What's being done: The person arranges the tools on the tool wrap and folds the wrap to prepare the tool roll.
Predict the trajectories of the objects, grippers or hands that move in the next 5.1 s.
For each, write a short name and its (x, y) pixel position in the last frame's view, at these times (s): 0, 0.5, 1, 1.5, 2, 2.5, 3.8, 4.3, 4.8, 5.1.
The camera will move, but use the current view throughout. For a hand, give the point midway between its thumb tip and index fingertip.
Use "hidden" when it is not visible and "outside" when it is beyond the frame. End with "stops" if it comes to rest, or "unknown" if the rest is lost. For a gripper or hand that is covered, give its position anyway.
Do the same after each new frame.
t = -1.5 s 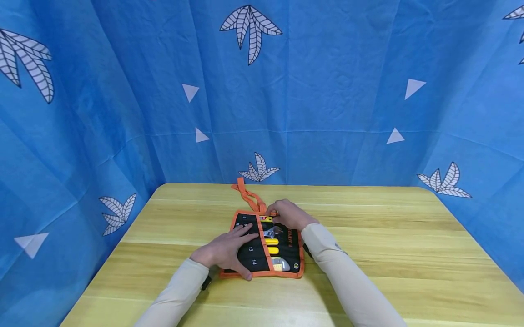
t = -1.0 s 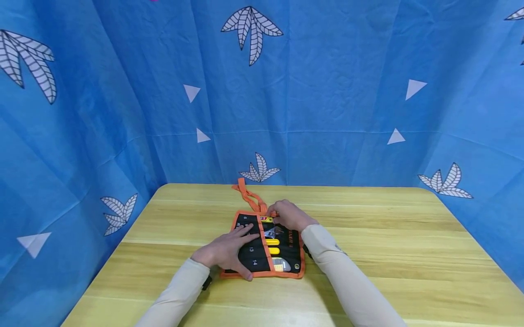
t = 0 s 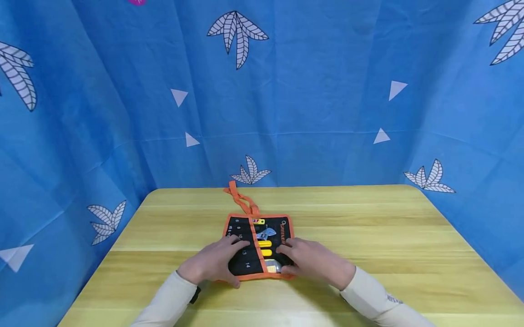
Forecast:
black tool roll with orange trim: (259, 246) (268, 249) (284, 259) (285, 257) (284, 252) (284, 251) (283, 248) (284, 251) (285, 257) (286, 260)
left hand: (250, 262) (256, 267) (269, 282) (264, 283) (263, 276) (264, 265) (265, 262) (265, 266) (265, 272) (266, 271)
right hand: (281, 261) (289, 274) (307, 283) (308, 282) (309, 272) (316, 268) (307, 261) (309, 265) (310, 273) (310, 272)

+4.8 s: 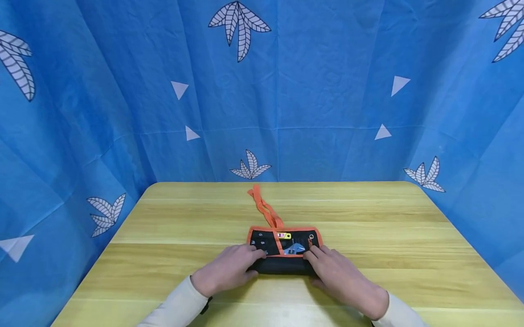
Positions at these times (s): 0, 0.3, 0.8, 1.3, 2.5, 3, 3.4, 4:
left hand: (265, 266) (265, 265) (263, 260) (254, 257) (259, 252) (259, 250) (260, 246) (258, 256)
right hand: (309, 267) (309, 266) (309, 263) (322, 261) (311, 252) (308, 252) (310, 258) (310, 262)

